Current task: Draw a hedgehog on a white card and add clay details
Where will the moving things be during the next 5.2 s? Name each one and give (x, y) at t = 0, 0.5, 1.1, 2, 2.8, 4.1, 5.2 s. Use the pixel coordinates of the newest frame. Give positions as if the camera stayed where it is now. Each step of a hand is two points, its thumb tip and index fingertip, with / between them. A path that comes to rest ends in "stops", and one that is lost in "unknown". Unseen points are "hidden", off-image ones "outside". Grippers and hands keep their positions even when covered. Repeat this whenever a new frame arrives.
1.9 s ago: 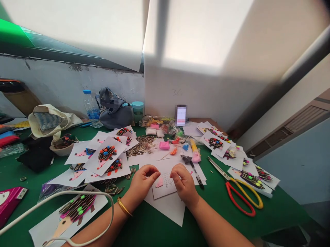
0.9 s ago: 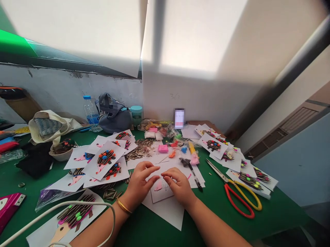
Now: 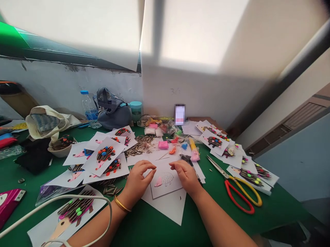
left hand: (154, 169)/(156, 170) (159, 174)/(156, 178) (160, 176)/(159, 178) (160, 180)/(162, 178) (159, 180)/(163, 178) (145, 167)/(148, 161) (162, 177)/(159, 181)
right hand: (176, 164)/(169, 166) (171, 168)/(166, 169) (170, 168)/(166, 170) (170, 169)/(166, 171) (170, 172)/(165, 172) (170, 172)/(165, 172) (164, 177)/(160, 173)

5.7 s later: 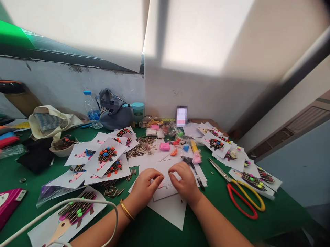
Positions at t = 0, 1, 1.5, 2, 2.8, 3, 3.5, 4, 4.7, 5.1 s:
small bag of red clay: (177, 142) (177, 142) (177, 142) (177, 142) (175, 143) (172, 141) (152, 165) (158, 172) (162, 175) (162, 175)
left hand: (163, 177)/(164, 181) (162, 178)/(162, 177) (161, 176)/(163, 179) (156, 172)/(159, 175) (157, 176)/(159, 176) (157, 176)/(159, 176) (157, 170)/(154, 164) (158, 172)/(157, 164) (158, 175)/(160, 175) (158, 176)/(160, 174)
right hand: (171, 172)/(169, 173) (167, 174)/(165, 174) (168, 172)/(166, 171) (185, 164)/(184, 165) (182, 142)/(184, 143) (180, 140)/(179, 141) (163, 174)/(161, 174) (161, 183)/(159, 165) (163, 178)/(159, 175) (163, 178)/(160, 177)

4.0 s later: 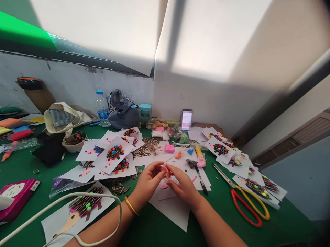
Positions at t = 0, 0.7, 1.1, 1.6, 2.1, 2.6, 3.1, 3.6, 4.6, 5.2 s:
small bag of red clay: (166, 172) (169, 174) (169, 175) (170, 175) (172, 175) (171, 176) (172, 175) (179, 159) stops
left hand: (165, 171)/(164, 164) (165, 175)/(166, 175) (165, 175)/(167, 174) (165, 174)/(165, 176) (167, 174)/(164, 175) (166, 174)/(163, 174) (162, 169)/(160, 172) (161, 168)/(163, 171) (157, 179)/(158, 180) (158, 181)/(160, 184)
right hand: (168, 183)/(166, 165) (170, 178)/(166, 174) (170, 178)/(166, 177) (171, 177)/(170, 179) (172, 176)/(170, 178) (171, 177)/(170, 180) (172, 177)/(170, 178) (183, 161)/(179, 160) (179, 180)/(174, 176) (179, 179)/(174, 175)

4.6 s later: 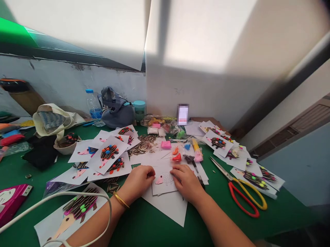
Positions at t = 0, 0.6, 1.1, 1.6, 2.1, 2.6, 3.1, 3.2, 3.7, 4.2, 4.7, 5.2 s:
left hand: (153, 177)/(154, 177) (154, 179)/(156, 181) (151, 182)/(157, 184) (150, 182)/(157, 184) (153, 182)/(159, 182) (153, 183)/(156, 178) (155, 192)/(161, 172) (156, 192)/(161, 173) (156, 181)/(160, 171) (159, 184)/(163, 172) (159, 187)/(164, 169) (159, 185)/(164, 168)
right hand: (175, 176)/(170, 173) (176, 176)/(170, 172) (176, 175)/(170, 172) (176, 176)/(170, 173) (176, 175)/(170, 173) (176, 175)/(169, 172) (176, 175)/(169, 171) (176, 174)/(170, 172) (176, 175)/(170, 172) (176, 175)/(170, 172) (177, 173)/(173, 173) (191, 157)/(188, 155)

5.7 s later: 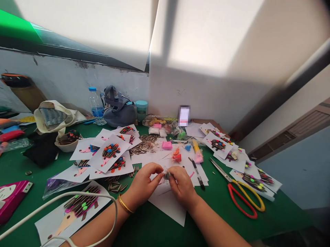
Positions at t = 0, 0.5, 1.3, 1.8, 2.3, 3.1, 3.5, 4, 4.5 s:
small bag of black clay: (167, 175) (168, 180) (168, 181) (169, 179) (170, 179) (170, 177) (170, 176) (170, 176) (187, 157)
left hand: (162, 174)/(163, 173) (167, 179)/(167, 179) (163, 180)/(165, 182) (163, 178)/(164, 180) (166, 178)/(169, 178) (164, 176)/(161, 178) (163, 175)/(162, 175) (164, 175)/(168, 173) (161, 170)/(161, 169)
right hand: (171, 176)/(165, 175) (170, 176)/(169, 183) (171, 178)/(168, 180) (172, 176)/(170, 179) (173, 176)/(171, 179) (175, 175)/(171, 174) (175, 175)/(170, 173) (175, 174)/(172, 174) (191, 161)/(187, 150)

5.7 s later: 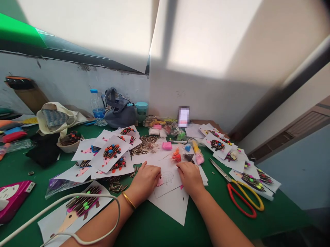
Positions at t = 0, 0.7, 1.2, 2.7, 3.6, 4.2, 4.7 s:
white card with hedgehog outline: (168, 178) (167, 185) (163, 178) stops
right hand: (181, 168)/(177, 166) (171, 172)/(166, 169) (179, 162)/(175, 161) (183, 176)/(177, 170) (186, 174)/(180, 171) (184, 172)/(180, 171) (172, 173)/(170, 174)

